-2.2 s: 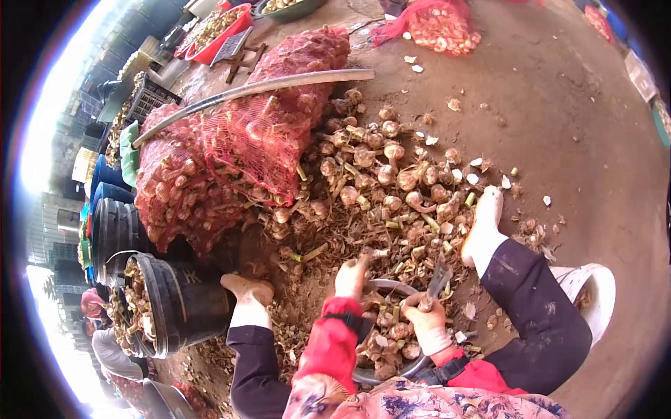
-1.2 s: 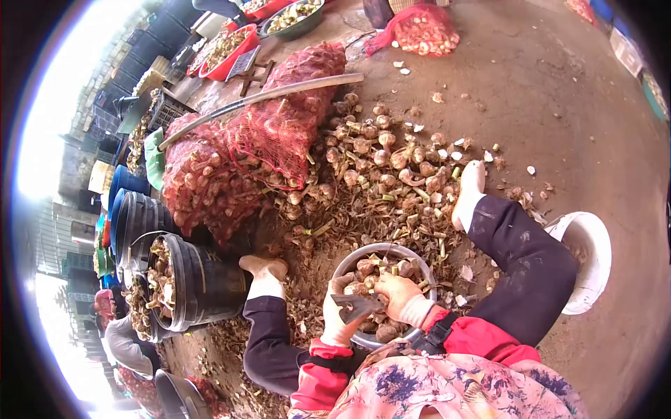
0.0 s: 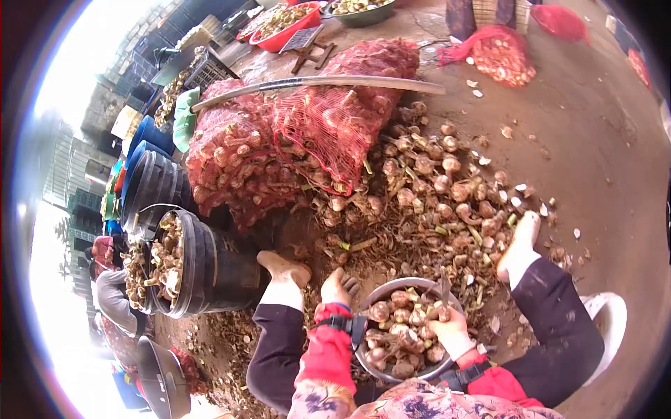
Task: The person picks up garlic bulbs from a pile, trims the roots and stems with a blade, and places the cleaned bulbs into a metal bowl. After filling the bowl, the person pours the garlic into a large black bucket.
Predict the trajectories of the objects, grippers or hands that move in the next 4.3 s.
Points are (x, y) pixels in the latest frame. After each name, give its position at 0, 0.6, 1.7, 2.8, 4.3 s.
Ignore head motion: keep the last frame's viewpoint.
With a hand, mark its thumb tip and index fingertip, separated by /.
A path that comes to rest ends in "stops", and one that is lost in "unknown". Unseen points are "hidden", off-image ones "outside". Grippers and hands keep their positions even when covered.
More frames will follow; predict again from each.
garlic trimming blade: (445, 293) (452, 287) (454, 316) (455, 286) (424, 334)
garlic bulb: hidden (356, 254) (373, 341) hidden hidden
left hand: (339, 269)/(343, 270) (376, 269)/(365, 246) (400, 356)/(368, 326) (342, 231)/(335, 238) (379, 361)/(360, 330)
right hand: (429, 323)/(431, 316) (427, 313)/(430, 307) (446, 321)/(449, 317) (429, 314)/(432, 309) (422, 351)/(420, 345)

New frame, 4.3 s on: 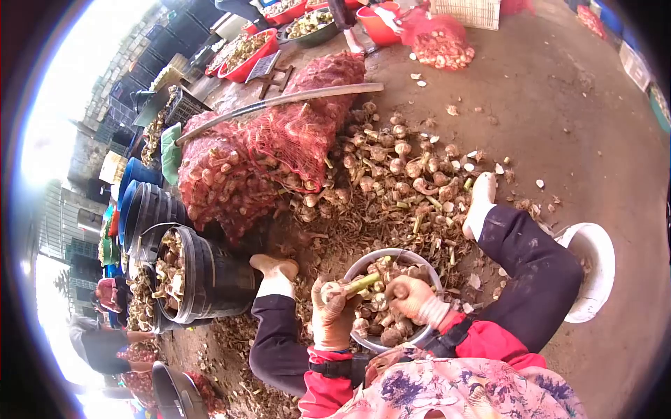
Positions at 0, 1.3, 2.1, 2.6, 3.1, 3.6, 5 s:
garlic trimming blade: (390, 283) (399, 258) (382, 293) (380, 284) (413, 250) (401, 253) (402, 271)
garlic bulb: hidden (336, 234) (365, 297) (339, 290) hidden hidden hidden
left hand: (345, 300)/(327, 278) (343, 239)/(329, 227) (388, 304)/(362, 286) (348, 298)/(333, 277) (329, 273)/(321, 259) (297, 254)/(288, 247) (355, 297)/(335, 276)
right hand: (392, 300)/(388, 293) (393, 271)/(393, 264) (407, 292)/(402, 284) (387, 298)/(383, 288) (404, 284)/(405, 280) (387, 279)/(389, 275) (403, 281)/(404, 277)

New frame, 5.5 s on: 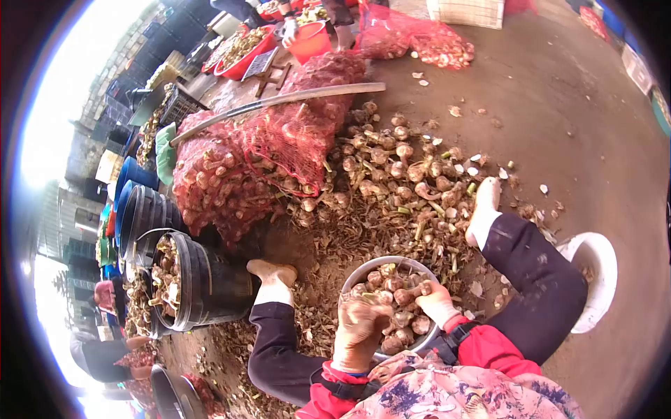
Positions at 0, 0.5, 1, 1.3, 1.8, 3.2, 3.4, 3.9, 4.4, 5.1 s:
garlic trimming blade: (420, 283) (419, 250) (432, 248) (448, 233) (384, 311) (429, 285) (441, 256) (440, 246) (388, 283) (392, 295)
garlic bulb: hidden hidden (377, 229) (403, 269) (391, 295) (351, 301) (381, 306) hidden hidden hidden
garlic bulb: hidden hidden hidden hidden hidden hidden hidden hidden (387, 262) (365, 324)
left hand: (377, 318)/(374, 306) (340, 203)/(343, 191) (374, 225)/(369, 217) (403, 292)/(393, 257) (403, 321)/(385, 284) (351, 321)/(356, 286) (379, 312)/(369, 288) (377, 192)/(363, 187) (406, 278)/(388, 252) (388, 324)/(357, 293)
right hand: (415, 297)/(414, 293) (399, 276)/(401, 271) (404, 264)/(412, 247) (420, 268)/(409, 256) (412, 314)/(405, 303) (423, 294)/(422, 288) (427, 286)/(428, 279) (418, 270)/(421, 266) (404, 296)/(403, 278) (423, 297)/(420, 293)

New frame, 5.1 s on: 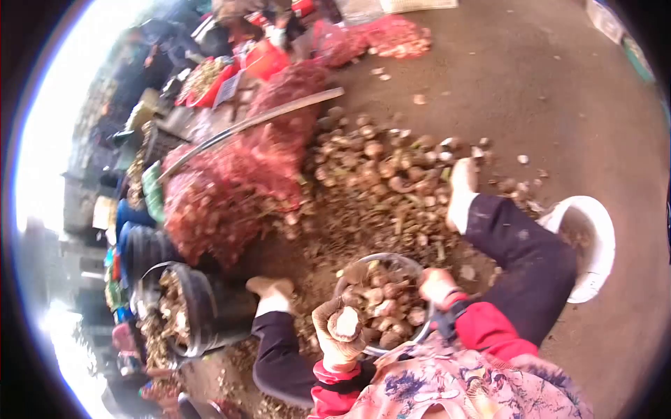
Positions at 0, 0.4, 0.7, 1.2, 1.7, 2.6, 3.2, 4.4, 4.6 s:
garlic trimming blade: (371, 293) (372, 300) (410, 267) (452, 226) (446, 226) (388, 272) (386, 266) (387, 265) (364, 254)
garlic bulb: (345, 324) (318, 302) (335, 305) hidden hidden hidden hidden hidden hidden
garlic bulb: hidden hidden hidden hidden (371, 184) (374, 287) (352, 270) hidden hidden
left hand: (367, 322)/(333, 296) (329, 309)/(324, 293) (342, 318)/(338, 292) (379, 211)/(373, 205) (384, 188)/(364, 178) (397, 294)/(369, 274) (356, 282)/(346, 253) (330, 313)/(335, 309) (330, 313)/(333, 310)
right hand: (409, 289)/(406, 286) (382, 305)/(380, 293) (398, 296)/(394, 288) (419, 253)/(422, 247) (414, 245)/(418, 239) (417, 276)/(414, 273) (392, 280)/(392, 271) (404, 273)/(402, 264) (412, 227)/(415, 220)

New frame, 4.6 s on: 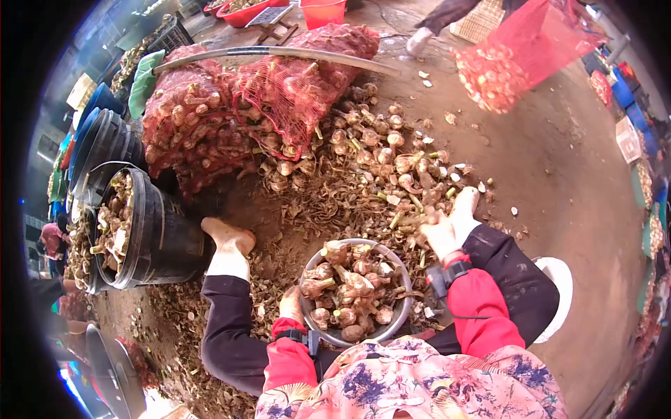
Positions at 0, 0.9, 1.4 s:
metal bowl: (355, 292) (224, 192) (100, 211)
garlic trimming blade: (367, 236) (288, 86) hidden
left hand: (298, 286)/(298, 283) (169, 230)/(164, 223) (78, 251)/(84, 245)
right hand: (422, 227)/(427, 222) (296, 145)/(293, 129) (119, 189)/(113, 185)

